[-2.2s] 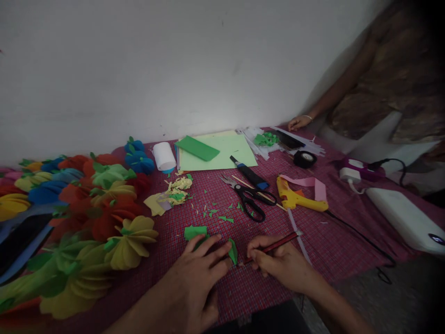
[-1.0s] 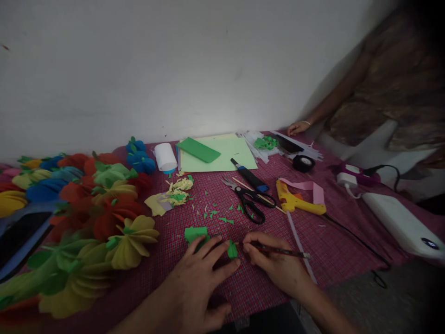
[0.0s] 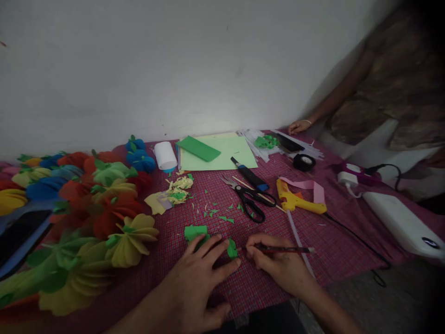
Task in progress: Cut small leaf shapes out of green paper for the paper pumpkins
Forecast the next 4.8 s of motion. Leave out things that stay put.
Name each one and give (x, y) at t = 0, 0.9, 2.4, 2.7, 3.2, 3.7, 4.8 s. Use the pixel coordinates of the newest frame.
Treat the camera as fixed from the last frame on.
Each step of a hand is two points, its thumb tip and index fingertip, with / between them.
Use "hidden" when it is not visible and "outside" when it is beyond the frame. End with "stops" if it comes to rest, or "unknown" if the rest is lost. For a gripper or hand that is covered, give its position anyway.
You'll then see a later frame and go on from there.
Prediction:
left hand: (219, 312)/(242, 263) (220, 316)/(243, 267) (219, 319)/(241, 262) stops

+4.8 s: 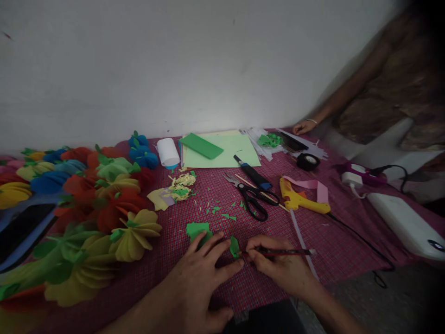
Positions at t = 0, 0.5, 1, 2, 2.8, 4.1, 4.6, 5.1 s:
red pencil: (280, 252) (302, 246) hidden (259, 268) (175, 292) stops
green paper leaf: (234, 247) (228, 212) stops
small green paper strip: (197, 228) (197, 228) (197, 228) (197, 228) (201, 236) (208, 233) (211, 230) (208, 236)
left hand: (223, 316)/(245, 264) (223, 316)/(246, 267) (176, 228)/(189, 213) (196, 246)/(207, 240) (187, 246)/(198, 235) (209, 237)/(203, 233) (203, 237)/(201, 236) (207, 243)/(201, 241)
right hand: (250, 252)/(248, 258) (263, 240)/(260, 246) (252, 239)/(250, 238) (248, 210)/(243, 202) (233, 244)/(220, 241) (210, 228)/(215, 230) (213, 231)/(219, 231) (208, 241)/(215, 239)

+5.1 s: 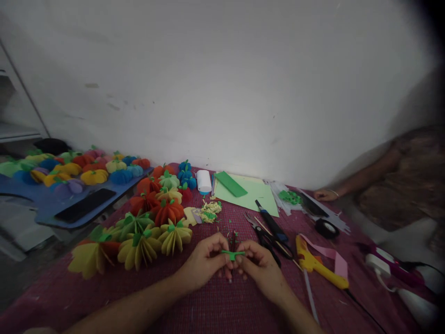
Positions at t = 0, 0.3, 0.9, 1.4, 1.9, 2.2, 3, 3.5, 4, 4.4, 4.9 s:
small green paper strip: (233, 254) (234, 256) (234, 256) (228, 265) (237, 259) (238, 257) (230, 269) stops
left hand: (234, 256)/(228, 255) (233, 255)/(227, 255) (232, 258)/(228, 258) (232, 252)/(231, 258) (237, 263)/(232, 265) (238, 263)/(232, 265) (240, 262)/(239, 279) (238, 259)/(239, 277) (237, 257)/(238, 277) (238, 259)/(237, 273) (240, 262)/(239, 278)
right hand: (234, 256)/(237, 259) (240, 255)/(236, 257) (242, 256)/(239, 259) (238, 263)/(235, 270) (237, 266)/(239, 257) (237, 260)/(239, 253) stops

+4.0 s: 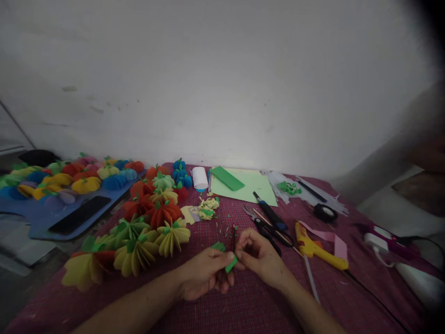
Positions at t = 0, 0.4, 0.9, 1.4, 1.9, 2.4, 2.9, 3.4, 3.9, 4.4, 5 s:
small green paper strip: (232, 263) (231, 264) (230, 264) (238, 254) (236, 257) (237, 257) (237, 253) (238, 257) (236, 257) (237, 263) (232, 263)
left hand: (235, 253)/(238, 271) (236, 255)/(237, 268) (239, 257)/(239, 272) (239, 256)/(240, 270) (240, 256)/(241, 269) (242, 263)/(238, 274) (239, 260)/(238, 268) (239, 263)/(239, 272) (236, 263)/(240, 273) (231, 255)/(235, 265) (236, 261)/(235, 274)
right hand: (234, 251)/(242, 249) (235, 252)/(241, 248) (235, 253)/(240, 247) (240, 243)/(245, 236) (233, 250)/(236, 261) (235, 248)/(243, 262) (239, 243)/(239, 255) (241, 244)/(247, 255) (238, 249)/(244, 262) (247, 250)/(251, 262) (241, 243)/(242, 254)

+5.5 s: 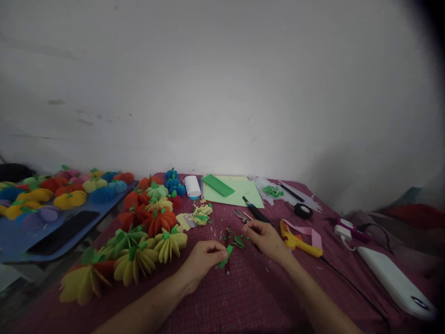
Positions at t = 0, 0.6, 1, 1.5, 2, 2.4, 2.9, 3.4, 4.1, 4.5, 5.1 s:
small green paper strip: (226, 256) (223, 239) (226, 230) (232, 235) (232, 236) (235, 236) (246, 249) (238, 244) (230, 240) stops
black scissors: (249, 223) (255, 229) (270, 222) (259, 234) (249, 235) (256, 232) (269, 233) (256, 237) (252, 264) (249, 266) (248, 265)
left hand: (230, 252)/(227, 259) (227, 233)/(223, 235) (226, 222)/(223, 224) (233, 231)/(229, 231) (233, 231)/(229, 232) (235, 237)/(232, 235) (238, 253)/(249, 258) (235, 244)/(238, 244) (231, 231)/(228, 236) stops
right hand: (245, 231)/(242, 236) (261, 240)/(259, 229) (266, 241)/(262, 233) (239, 248)/(250, 230) (234, 246)/(242, 231) (240, 242)/(249, 226) (247, 241)/(260, 225) (240, 251)/(248, 231) (256, 290)/(244, 266) (254, 290)/(243, 272) (252, 290)/(244, 283)

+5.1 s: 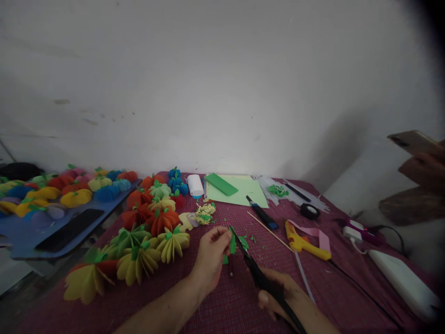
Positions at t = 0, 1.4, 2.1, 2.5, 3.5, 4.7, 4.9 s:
small green paper strip: (232, 240) (234, 236) (236, 240) (227, 230) (227, 231) (221, 228) (221, 228)
black scissors: (253, 268) (251, 235) (253, 237) (262, 235) (255, 233) (244, 263) (245, 261)
left hand: (234, 233)/(231, 237) (232, 231)/(230, 235) (241, 245)/(241, 248) (232, 232)/(230, 236) (233, 233)/(230, 236) (230, 230)/(227, 233) (229, 231)/(226, 234)
right hand: (257, 294)/(248, 286) (235, 246)/(245, 228) (245, 249)/(246, 229) (247, 249)/(251, 234) (244, 247)/(246, 233) (240, 287)/(237, 274) (239, 285)/(237, 265)

